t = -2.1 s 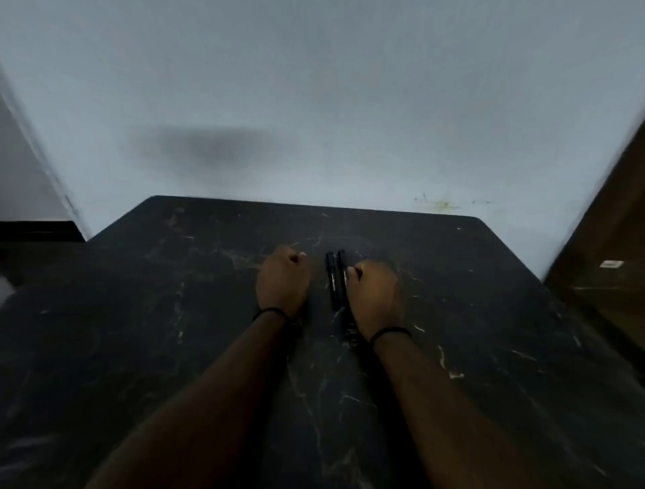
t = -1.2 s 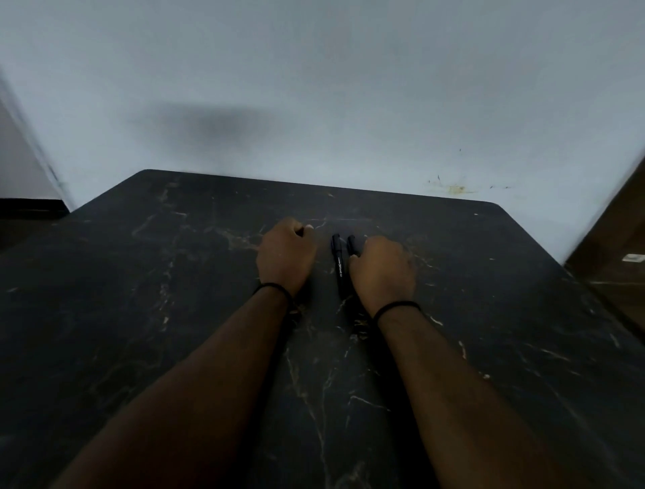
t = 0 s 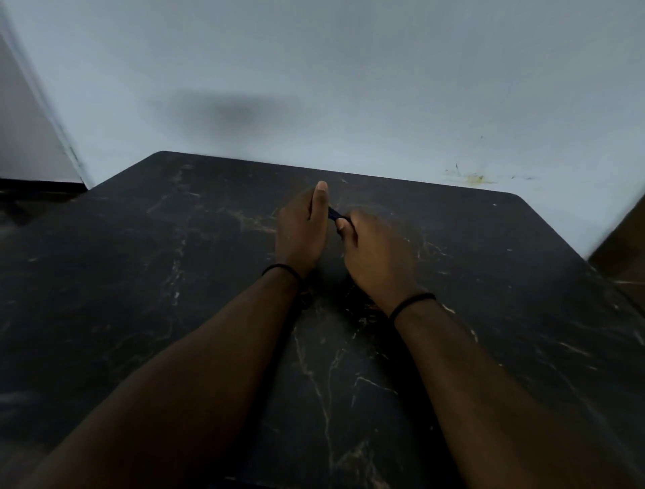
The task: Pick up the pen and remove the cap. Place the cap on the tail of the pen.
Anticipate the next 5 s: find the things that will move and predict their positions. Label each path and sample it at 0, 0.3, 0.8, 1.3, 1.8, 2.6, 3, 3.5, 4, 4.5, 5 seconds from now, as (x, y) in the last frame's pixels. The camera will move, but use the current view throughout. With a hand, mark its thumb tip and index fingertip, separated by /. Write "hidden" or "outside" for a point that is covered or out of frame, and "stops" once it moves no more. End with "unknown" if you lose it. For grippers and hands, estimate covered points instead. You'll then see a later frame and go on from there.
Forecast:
black pen barrel: (348, 225) (349, 227) (349, 228) (356, 231) (364, 234) (355, 222) (351, 240) (347, 237) (352, 230) stops
black pen cap: (332, 213) (331, 215) (331, 216) (319, 212) hidden hidden hidden hidden hidden hidden hidden
black pen grip with blue tip: hidden hidden hidden (336, 221) (344, 221) (347, 202) (338, 212) (333, 207) stops
left hand: (316, 184)/(325, 218) (313, 187)/(321, 220) (315, 189)/(324, 220) (298, 183)/(307, 215) (292, 224)/(272, 229) (331, 194)/(351, 198) (334, 206)/(354, 205) (332, 200)/(341, 207) (333, 198)/(336, 209) stops
right hand: (342, 218)/(345, 233) (343, 220)/(351, 238) (342, 220)/(352, 241) (340, 220)/(357, 244) (349, 220)/(374, 251) (355, 215)/(342, 237) (345, 222)/(337, 244) (339, 220)/(328, 244) (333, 225)/(343, 219) (344, 218)/(344, 228) (350, 216)/(346, 226)

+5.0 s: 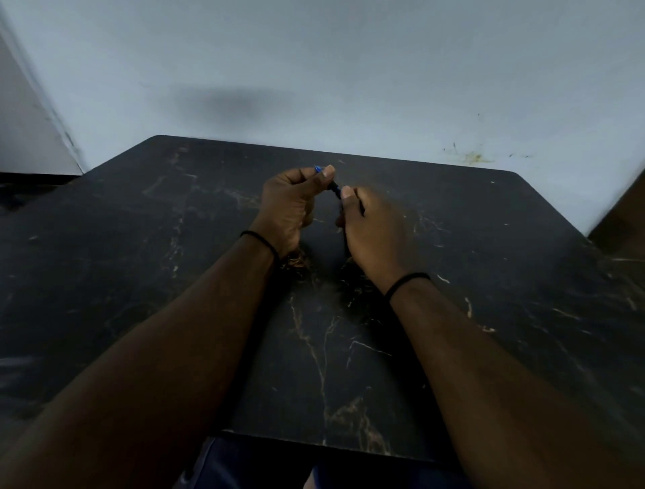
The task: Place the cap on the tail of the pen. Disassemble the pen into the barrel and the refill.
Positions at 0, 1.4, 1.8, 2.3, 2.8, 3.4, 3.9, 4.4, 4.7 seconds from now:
black pen barrel: (351, 202) (356, 210) (366, 201) (380, 197) (379, 189) (334, 174) stops
black pen grip with blue tip: (329, 180) (297, 175) hidden hidden hidden (342, 242) stops
blue pen refill: hidden (332, 194) (350, 178) (371, 169) (397, 159) (423, 144) (413, 214) (422, 172) (416, 192)
left hand: (328, 173)/(329, 187) (291, 153)/(293, 175) (318, 199)/(299, 219) (331, 191)/(317, 199) (364, 206)/(370, 204) (337, 184)/(335, 185) stops
right hand: (345, 188)/(342, 200) (344, 197)/(345, 217) (355, 189)/(357, 200) (369, 178)/(372, 185) (384, 169)/(389, 176) (418, 154)/(416, 159) (413, 216)/(416, 232) (420, 175)/(421, 182) (417, 210)/(406, 204)

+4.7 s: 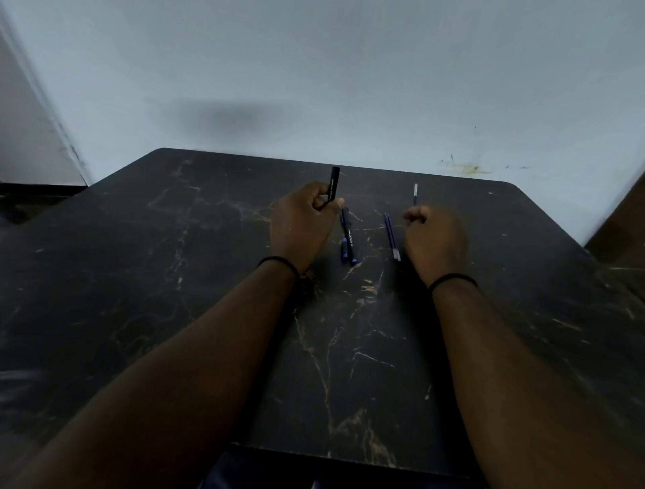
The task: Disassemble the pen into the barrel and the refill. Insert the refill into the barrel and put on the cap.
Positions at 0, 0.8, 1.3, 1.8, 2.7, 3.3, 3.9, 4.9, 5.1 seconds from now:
black pen barrel: (332, 188) (330, 186) (331, 187) (331, 186) (331, 187) (329, 194) (336, 199) (351, 191) (354, 192)
blue pen refill: (415, 204) (402, 227) hidden hidden hidden hidden hidden hidden hidden
blue pen refill: (389, 237) (389, 237) (389, 237) (378, 226) (375, 190) (377, 172) (403, 176) (370, 168) (369, 168)
left hand: (339, 197)/(334, 199) (338, 196)/(334, 200) (337, 197)/(333, 201) (337, 197)/(334, 199) (335, 197)/(332, 195) (330, 199)/(329, 191) (337, 201)/(339, 191) (350, 200)/(353, 187) (354, 200)/(358, 187)
right hand: (417, 221)/(406, 215) (409, 228)/(405, 228) (405, 225)/(398, 226) (369, 230)/(389, 224) (374, 205)/(377, 225) (367, 198)/(374, 207) (386, 176)/(394, 175) (367, 187)/(367, 181) (360, 189)/(362, 181)

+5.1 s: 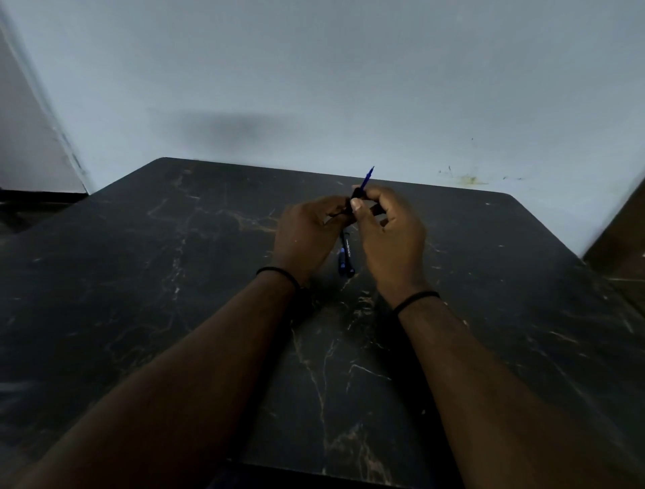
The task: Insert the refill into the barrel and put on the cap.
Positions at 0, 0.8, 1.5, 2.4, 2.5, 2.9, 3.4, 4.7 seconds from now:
black pen barrel: (352, 203) (385, 207) (368, 217) (356, 230) stops
black pen grip with blue tip: (342, 263) (342, 263) (312, 199) (308, 195) (309, 195) (312, 195) (318, 197) (337, 207)
blue pen refill: (366, 180) (400, 171) (346, 197) (328, 214) (329, 214) (329, 212) (330, 216) hidden
left hand: (351, 211)/(355, 198) (326, 227)/(300, 243) (293, 187)/(303, 202) (287, 187)/(301, 195) (289, 188)/(301, 196) (292, 186)/(304, 198) (297, 187)/(307, 201) (323, 198)/(326, 208)
right hand: (358, 201)/(360, 192) (387, 193)/(392, 195) (358, 206)/(357, 212) (344, 221)/(346, 229) (343, 221)/(345, 229) (341, 222)/(342, 225) (342, 224)/(342, 225) (343, 228)/(353, 224)

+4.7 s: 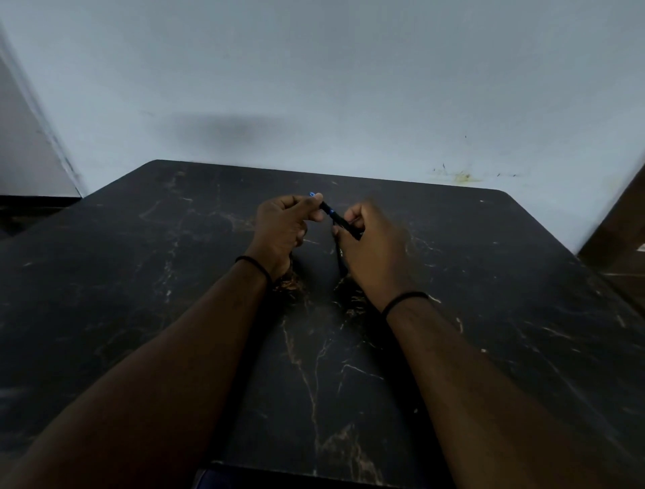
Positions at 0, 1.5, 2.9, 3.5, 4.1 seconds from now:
black pen barrel: (348, 226) (341, 225) (334, 230) (331, 225) (327, 233)
black pen grip with blue tip: (322, 206) (320, 205) (311, 205) (308, 199) (306, 198)
left hand: (316, 198)/(318, 208) (314, 198)/(317, 208) (313, 195)/(314, 206) (308, 190)/(319, 202) (304, 188)/(314, 199)
right hand: (336, 228)/(346, 223) (339, 221)/(346, 242) (323, 239)/(335, 231) (324, 231)/(331, 237) (329, 221)/(316, 236)

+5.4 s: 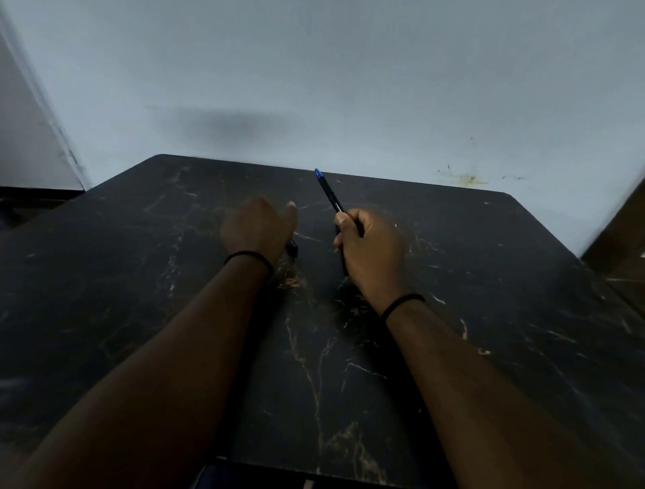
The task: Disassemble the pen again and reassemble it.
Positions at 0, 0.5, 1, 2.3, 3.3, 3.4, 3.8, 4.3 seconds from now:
black pen barrel: (340, 210) (331, 218) (319, 229) (325, 225) (347, 233) (343, 235) (341, 237) (341, 255)
black pen cap: (291, 248) (291, 203) (279, 190) (310, 204) (344, 217) (341, 221) (341, 223) hidden
black pen grip with blue tip: (322, 181) (312, 195) (300, 210) hidden hidden hidden hidden hidden
black capped pen: (343, 258) hidden hidden hidden (310, 220) (302, 217) (306, 215) (353, 195)
left hand: (291, 199)/(273, 223) (279, 195)/(295, 208) (262, 185)/(287, 192) (296, 192)/(309, 189) (317, 232)/(304, 243) (308, 227)/(295, 240) (311, 223)/(297, 235) (349, 208)/(337, 223)
right hand: (343, 212)/(335, 228) (333, 219)/(330, 241) (323, 227)/(325, 248) (324, 223)/(326, 244) (347, 235)/(356, 253) (342, 233)/(351, 246) (334, 230)/(350, 242) (362, 189)/(355, 221)

